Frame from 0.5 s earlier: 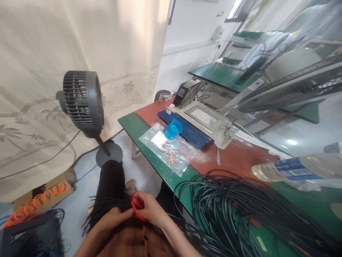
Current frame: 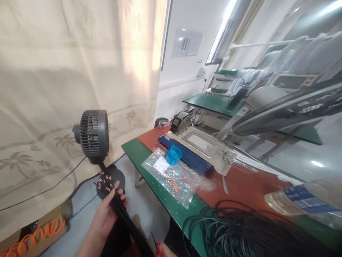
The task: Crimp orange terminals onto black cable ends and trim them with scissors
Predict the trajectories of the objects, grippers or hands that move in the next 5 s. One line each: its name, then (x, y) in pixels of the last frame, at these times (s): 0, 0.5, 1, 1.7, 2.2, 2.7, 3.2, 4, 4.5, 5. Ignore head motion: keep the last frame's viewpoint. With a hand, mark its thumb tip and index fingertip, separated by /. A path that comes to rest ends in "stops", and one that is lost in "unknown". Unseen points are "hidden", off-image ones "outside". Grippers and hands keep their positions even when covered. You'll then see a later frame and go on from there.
red-handled scissors: (158, 242) (177, 232) (180, 227) (186, 225) (190, 219) (188, 206) (187, 208) (185, 212) stops
bundle of black cables: (119, 207) (139, 192) (149, 190) (156, 190) (160, 184) (158, 188) (156, 190) stops
left hand: (117, 190)/(119, 184) (151, 194)/(152, 197) (165, 194)/(163, 205) (175, 200)/(169, 199) (177, 194)/(172, 193) (176, 199)/(173, 198) (172, 198)/(171, 208) stops

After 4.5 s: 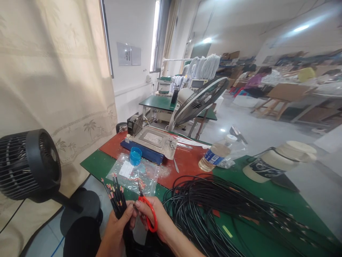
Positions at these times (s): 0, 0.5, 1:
left hand: (133, 202)/(136, 214) (133, 203)/(135, 216) (132, 202)/(134, 198)

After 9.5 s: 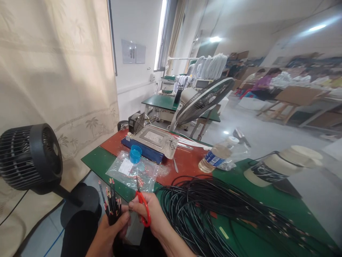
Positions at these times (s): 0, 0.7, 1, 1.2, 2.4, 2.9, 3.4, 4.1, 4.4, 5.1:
red-handled scissors: (143, 206) (145, 214) (147, 212) (149, 209) (142, 207) (142, 210) (141, 211) (143, 212) (142, 212) (144, 210)
bundle of black cables: (113, 208) (116, 194) (118, 192) (121, 190) (118, 199) stops
left hand: (130, 211)/(128, 211) (131, 193)/(132, 195) (133, 191)/(135, 194) (135, 190)/(136, 193) (130, 201)/(129, 213) (130, 203)/(129, 213) (130, 203)/(128, 216) (131, 201)/(132, 213) (132, 200)/(133, 207) (131, 200)/(131, 210)
right hand: (129, 201)/(132, 207) (137, 210)/(147, 217) (139, 206)/(153, 214) (141, 206)/(155, 212) (133, 194)/(135, 209) (132, 196)/(133, 210) (132, 196)/(133, 216) (136, 196)/(133, 216) (131, 205)/(132, 218) (136, 198)/(136, 211)

